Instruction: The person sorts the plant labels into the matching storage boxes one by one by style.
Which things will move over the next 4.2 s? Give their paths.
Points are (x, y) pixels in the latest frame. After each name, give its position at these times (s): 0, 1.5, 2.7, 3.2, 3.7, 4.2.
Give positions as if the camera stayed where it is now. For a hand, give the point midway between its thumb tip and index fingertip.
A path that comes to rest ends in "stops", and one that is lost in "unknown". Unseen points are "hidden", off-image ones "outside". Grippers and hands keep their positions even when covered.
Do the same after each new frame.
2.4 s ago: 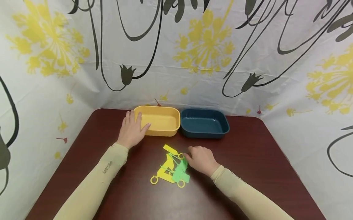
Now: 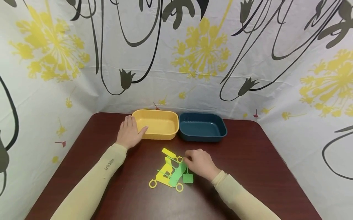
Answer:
green T-shaped plant label: (188, 177) (187, 148) (192, 126) stops
right hand: (188, 161) (196, 136) (202, 117) stops

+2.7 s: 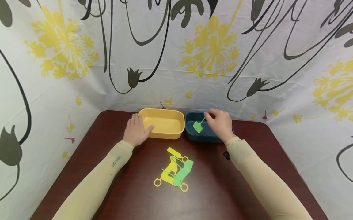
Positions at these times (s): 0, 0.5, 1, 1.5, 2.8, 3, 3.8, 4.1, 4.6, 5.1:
right hand: (209, 117) (210, 115) (209, 115) (208, 116) (211, 123) (212, 124) (211, 119) (205, 117) (193, 123) (181, 140)

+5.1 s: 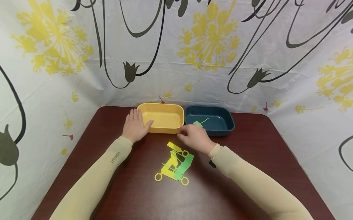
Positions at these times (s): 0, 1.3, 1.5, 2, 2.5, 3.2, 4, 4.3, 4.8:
green T-shaped plant label: (189, 158) (187, 162) (187, 162) (189, 158) (186, 148) (192, 133) (197, 121) (201, 117) (205, 115)
right hand: (181, 136) (178, 153) (179, 152) (181, 148) (183, 136) (190, 122) (198, 109) (202, 104) (206, 103)

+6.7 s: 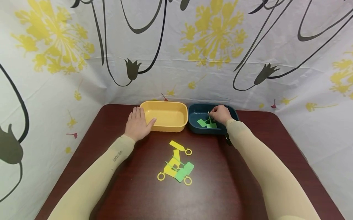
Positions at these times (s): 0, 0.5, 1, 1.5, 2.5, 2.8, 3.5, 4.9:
right hand: (213, 116) (213, 116) (211, 112) (207, 110) (194, 115) (189, 119) (183, 129) (177, 152)

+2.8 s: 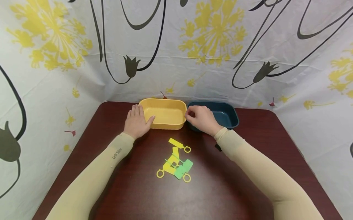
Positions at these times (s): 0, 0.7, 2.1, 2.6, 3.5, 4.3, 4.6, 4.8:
right hand: (189, 116) (183, 126) (176, 150) (175, 154) (175, 154) (176, 152) stops

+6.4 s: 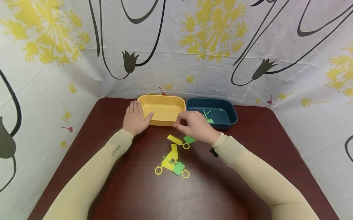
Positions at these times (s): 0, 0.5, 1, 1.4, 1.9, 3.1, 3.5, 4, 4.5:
green T-shaped plant label: (189, 139) (193, 129) (197, 122) (201, 117) (205, 115) (207, 120) stops
right hand: (179, 127) (185, 116) (192, 108) (198, 103) (205, 100) (209, 108) (209, 110) stops

